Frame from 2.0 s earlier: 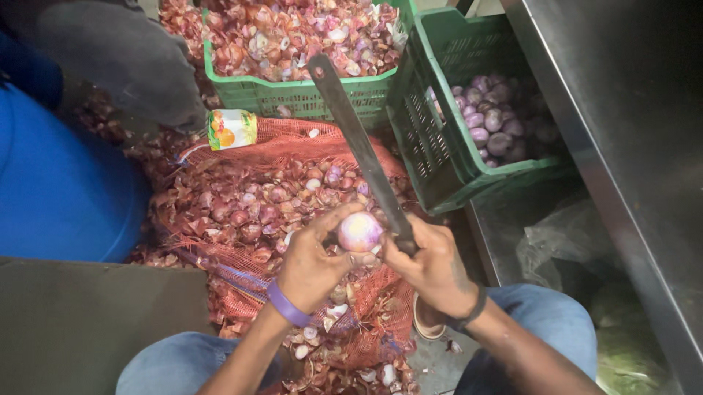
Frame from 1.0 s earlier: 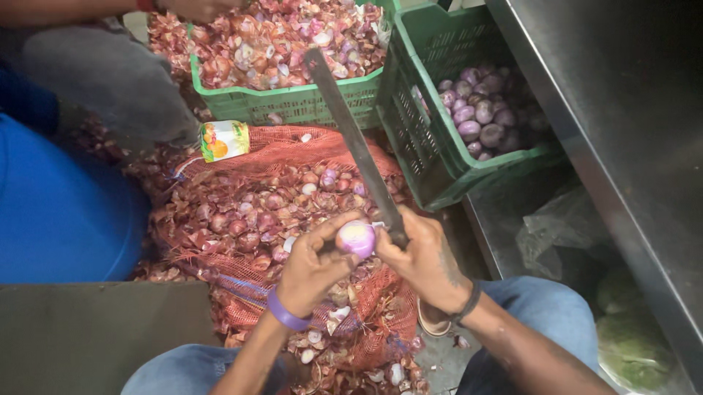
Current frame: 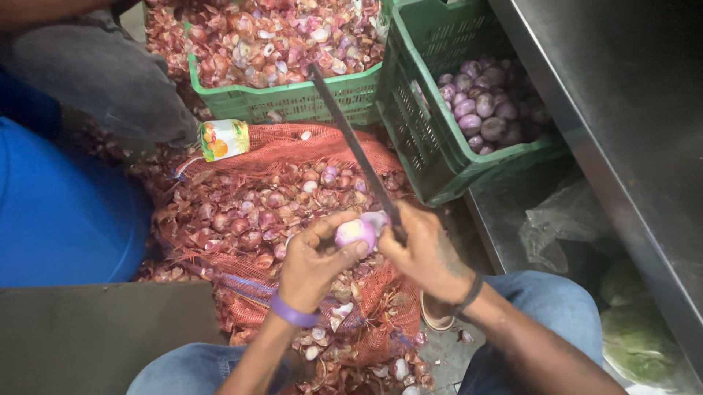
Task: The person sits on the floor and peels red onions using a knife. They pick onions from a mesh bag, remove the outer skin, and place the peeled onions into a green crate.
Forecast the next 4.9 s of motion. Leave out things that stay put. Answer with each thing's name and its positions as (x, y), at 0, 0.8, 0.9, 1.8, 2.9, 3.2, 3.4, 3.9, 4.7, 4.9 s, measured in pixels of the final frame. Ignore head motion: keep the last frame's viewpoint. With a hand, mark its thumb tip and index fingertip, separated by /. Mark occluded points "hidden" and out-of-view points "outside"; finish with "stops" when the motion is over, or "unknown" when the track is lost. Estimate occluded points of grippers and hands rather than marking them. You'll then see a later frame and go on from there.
long steel knife: (362, 162) (357, 177) (355, 178) (351, 184) hidden hidden hidden (418, 226) (387, 189) (363, 188)
peeled purple onion: (356, 235) (357, 233) (358, 234) (360, 245) (462, 104) (462, 104) (462, 104) (462, 104) (462, 104) hidden
left hand: (360, 248)/(355, 218) (360, 247)/(351, 216) (362, 249)/(351, 217) (366, 259)/(362, 228) (476, 97)/(463, 56) (268, 110)/(264, 117) (336, 202)/(336, 189) (342, 241)/(336, 236) (352, 241)/(349, 214) (358, 253)/(344, 213)
right hand: (384, 229)/(384, 220) (369, 244)/(371, 224) (374, 241)/(374, 221) (373, 253)/(373, 229) (370, 302)/(364, 268) (409, 289)/(409, 261) (429, 278)/(431, 253) (441, 284)/(449, 263) (403, 244)/(411, 230) (365, 238)/(367, 222)

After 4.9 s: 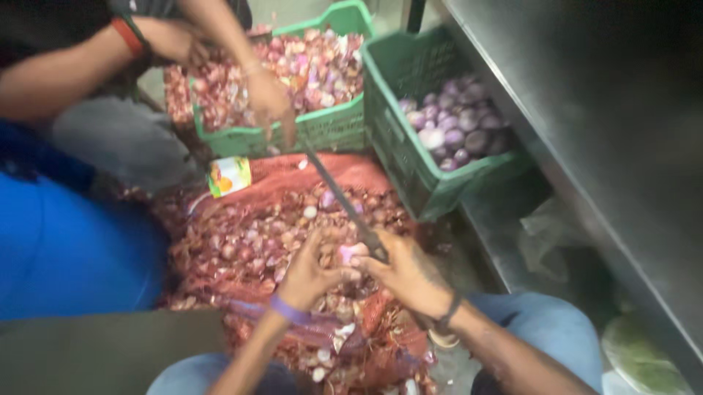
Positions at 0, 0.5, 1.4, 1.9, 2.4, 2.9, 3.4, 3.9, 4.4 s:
long steel knife: (349, 211) (367, 195) (336, 260) (332, 271) (332, 224) (345, 227) (345, 261) (342, 261) (345, 268)
red onion with pinkish skin: (350, 255) (340, 220) (309, 258) (318, 254) (308, 230) (334, 250) (321, 261) (331, 263) (327, 254)
left hand: (355, 273)/(340, 234) (341, 232)/(338, 204) (283, 227)/(321, 223) (299, 228)/(323, 238) (306, 230)/(306, 218) (311, 224)/(342, 238) (298, 231)/(333, 228) (308, 235)/(334, 237) (304, 231)/(330, 233)
right hand: (354, 258)/(356, 243) (369, 253)/(370, 247) (349, 303)/(341, 289) (342, 307)/(348, 320) (359, 282)/(366, 270) (354, 277)/(350, 267) (349, 290)/(341, 288) (347, 294)/(347, 305) (352, 302)/(346, 303)

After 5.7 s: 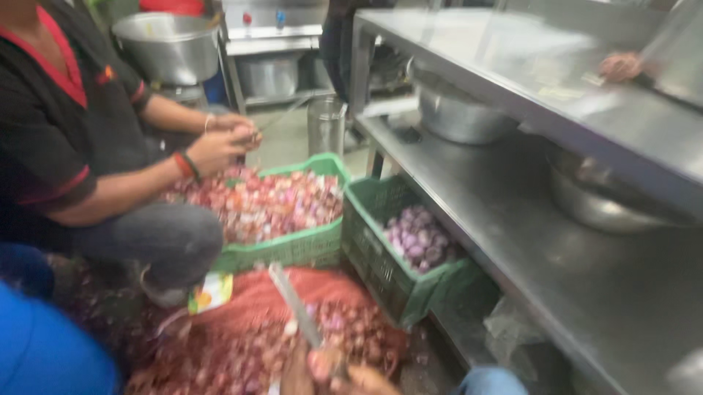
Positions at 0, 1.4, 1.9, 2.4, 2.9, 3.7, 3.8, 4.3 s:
long steel knife: (308, 324) (319, 326) (342, 295) (319, 317) (339, 298) (367, 278) (386, 272) (329, 312)
left hand: (318, 352)/(316, 338) (310, 354)/(325, 336) (318, 362)/(334, 337) (342, 383)/(337, 343) (342, 377)/(335, 342) (333, 370)/(332, 341) (328, 372)/(330, 343) (338, 376)/(335, 346)
right hand: (323, 363)/(310, 358) (349, 392)/(355, 377) (354, 360)/(355, 351) (351, 374)/(356, 368) (355, 364)/(351, 355) (368, 340)/(370, 334) (376, 326)/(381, 323) (351, 366)/(360, 363)

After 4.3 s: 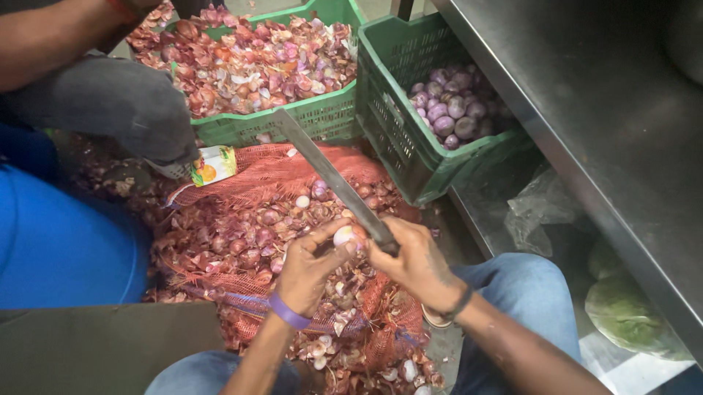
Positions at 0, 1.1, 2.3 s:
long steel knife: (343, 189) (356, 183) (325, 190)
left hand: (352, 249)/(349, 221) (336, 244)/(341, 220) (376, 206)/(372, 172)
right hand: (366, 241)/(375, 238) (372, 241)/(373, 233) (312, 241)/(316, 220)

